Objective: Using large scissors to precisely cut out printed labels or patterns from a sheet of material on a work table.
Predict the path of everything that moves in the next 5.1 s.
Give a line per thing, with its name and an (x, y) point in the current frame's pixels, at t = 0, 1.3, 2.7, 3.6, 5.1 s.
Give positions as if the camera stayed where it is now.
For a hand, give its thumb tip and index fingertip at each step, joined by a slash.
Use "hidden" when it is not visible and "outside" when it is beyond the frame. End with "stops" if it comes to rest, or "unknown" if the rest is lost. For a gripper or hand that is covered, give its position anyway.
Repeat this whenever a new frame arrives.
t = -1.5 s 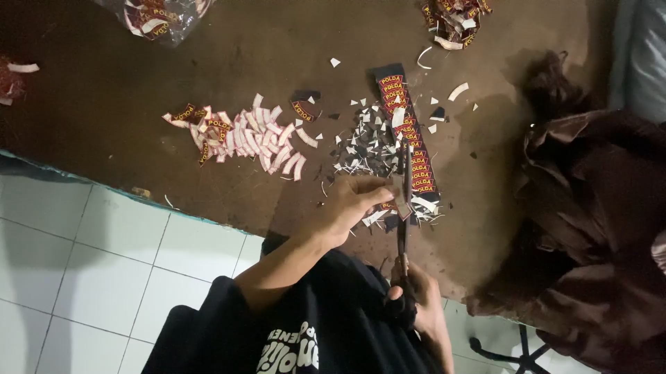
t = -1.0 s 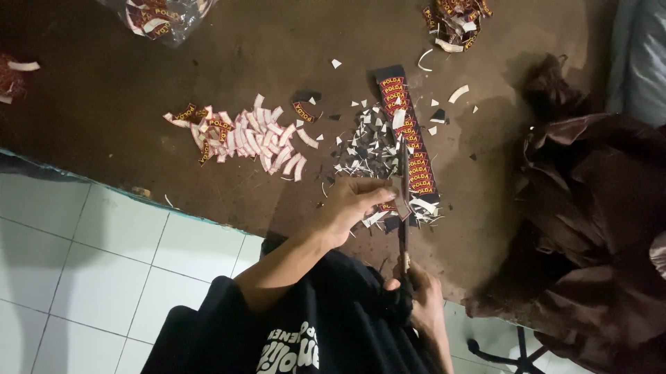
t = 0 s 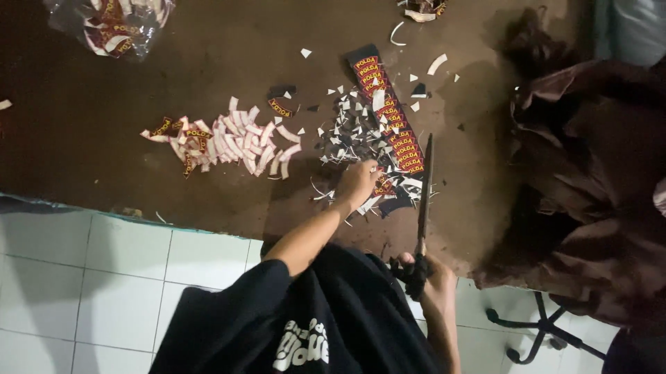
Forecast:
large black-handled scissors: (423, 223) (420, 222) (400, 234) (394, 229) (393, 227)
small curved POLDA label: hidden (395, 157) (360, 155) (359, 162) (360, 165)
left hand: (379, 172)/(378, 166) (373, 148)/(382, 157) (374, 164)/(375, 158) (370, 174)/(369, 161) (374, 180)/(372, 168)
right hand: (404, 252)/(399, 266) (408, 248)/(397, 263) (408, 285)/(392, 280) (397, 285)/(393, 285) (393, 275)/(397, 281)

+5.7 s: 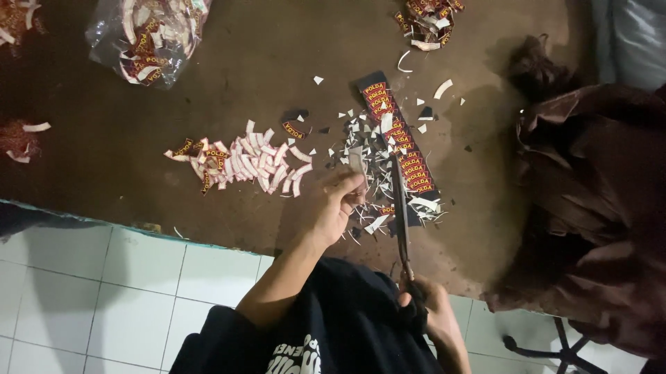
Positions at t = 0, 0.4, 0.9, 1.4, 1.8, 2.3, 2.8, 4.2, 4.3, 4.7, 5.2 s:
large black-handled scissors: (403, 245) (391, 248) (391, 252) (389, 248) (389, 245) (389, 242) (393, 243) (395, 244) (395, 247) (398, 241) (400, 238)
small curved POLDA label: (357, 166) (358, 171) (372, 186) (371, 186) (371, 185) (375, 184) (381, 186) (382, 202) (385, 205) (386, 206) (392, 208)
left hand: (361, 180)/(361, 176) (356, 179)/(358, 169) (366, 196)/(359, 172) (365, 195)/(353, 175) (363, 197)/(349, 178) (366, 203)/(346, 182) (371, 203)/(346, 194) (377, 201)/(381, 192) (375, 203)/(380, 196) (378, 203)/(384, 197) (385, 203)/(393, 203)
right hand: (404, 292)/(403, 303) (400, 306)/(397, 305) (406, 311)/(402, 310) (404, 307)/(399, 307) (399, 301)/(395, 303) (393, 301)/(392, 298) (387, 296)/(393, 294) (393, 301)/(400, 299) (395, 305)/(403, 300) (395, 297)/(404, 296) (393, 290)/(403, 290)

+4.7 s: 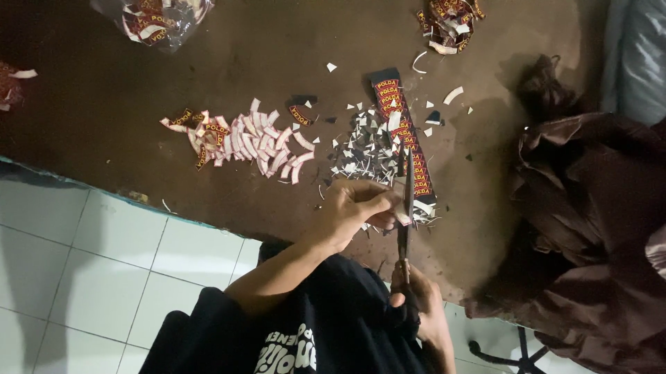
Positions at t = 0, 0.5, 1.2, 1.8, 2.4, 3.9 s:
large black-handled scissors: (403, 241) (405, 239) (410, 237) (414, 258) (404, 251) (415, 241)
small curved POLDA label: (400, 206) (404, 209) (405, 210) (399, 200) (390, 205) (372, 173)
left hand: (392, 201)/(398, 196) (398, 203)/(406, 203) (399, 204)/(408, 202) (395, 201)/(399, 204) (395, 202)/(398, 204) (374, 202)/(378, 164)
right hand: (396, 296)/(400, 296) (395, 290)/(401, 290) (395, 279)/(404, 287) (423, 321)/(413, 319) (407, 312)/(406, 309) (407, 278)/(402, 295)

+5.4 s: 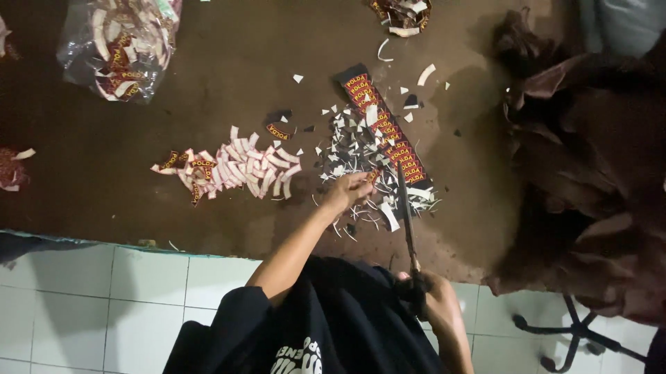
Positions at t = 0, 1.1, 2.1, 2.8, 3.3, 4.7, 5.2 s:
large black-handled scissors: (410, 241) (396, 246) (382, 239) (386, 237) (390, 244) (375, 235) (386, 235)
small curved POLDA label: (370, 179) (363, 187) (348, 197) (344, 197) (324, 168) (333, 183) (330, 167)
left hand: (373, 189)/(376, 180) (367, 189)/(371, 183) (351, 196)/(359, 196) (348, 191)/(354, 192) (328, 173)/(328, 171) (345, 191)/(341, 183) (332, 177)/(334, 168)
right hand: (399, 273)/(399, 290) (408, 303)/(408, 303) (395, 302)/(400, 298) (391, 288)/(397, 296) (401, 299)/(396, 295) (382, 294)/(392, 296) (386, 282)/(390, 293)

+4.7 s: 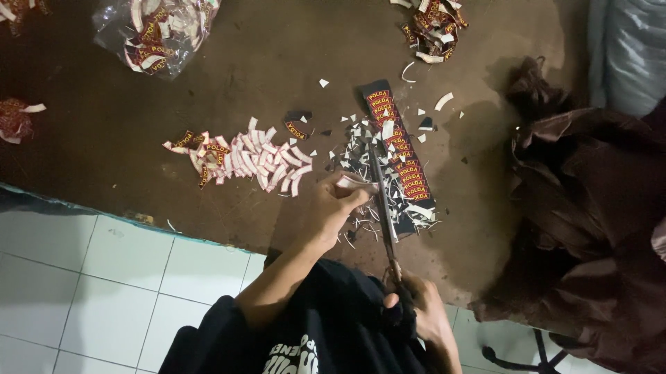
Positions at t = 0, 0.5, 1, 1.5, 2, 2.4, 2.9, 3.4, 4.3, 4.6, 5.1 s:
small curved POLDA label: (357, 184) (359, 168) (370, 176) (374, 178) (374, 177) (372, 177) (378, 182) (382, 182) (385, 189) stops
left hand: (368, 194)/(365, 185) (360, 178)/(362, 170) (365, 193)/(361, 167) (367, 197)/(365, 172) (368, 196)/(367, 173) (367, 194)/(367, 174) (372, 198)/(373, 183) (377, 200)/(379, 188) (377, 195)/(381, 192) (378, 194)/(384, 188) (384, 196)/(391, 193)
right hand: (391, 297)/(395, 303) (395, 287)/(393, 299) (395, 304)/(398, 303) (398, 301)/(399, 303) (395, 297)/(398, 301) (389, 294)/(395, 299) (392, 294)/(394, 294) (385, 289)/(392, 288) (391, 289)/(400, 289) (387, 285)/(396, 288) (390, 285)/(394, 286)

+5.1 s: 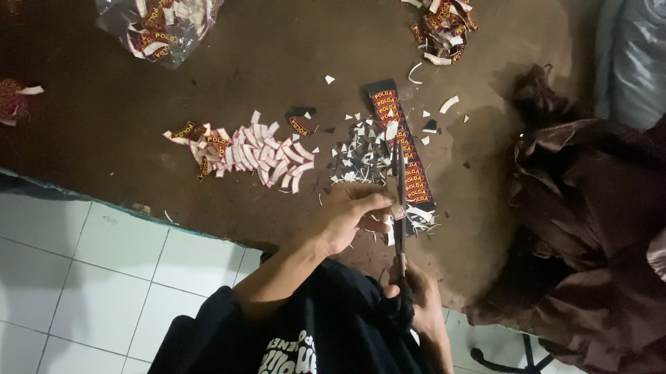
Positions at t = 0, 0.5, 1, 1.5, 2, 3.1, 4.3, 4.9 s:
large black-handled scissors: (400, 237) (403, 237) (406, 255) (400, 260) (399, 262) (396, 256) (453, 224) (401, 262)
small curved POLDA label: (393, 197) (396, 203) (384, 189) (373, 197) (375, 175) (380, 190) (393, 199) (383, 182)
left hand: (390, 200)/(397, 197) (394, 204)/(401, 202) (384, 201)/(390, 194) (377, 199)/(371, 186) (377, 199)/(383, 179) (373, 201)/(348, 180) (383, 212)/(361, 192) (376, 195)/(342, 182)
right hand: (391, 289)/(394, 289) (390, 281)/(396, 288) (412, 321)/(408, 316) (407, 322)/(405, 317) (408, 326)/(409, 319) (400, 317)/(401, 315) (417, 268)/(410, 276) (414, 332)/(412, 321)

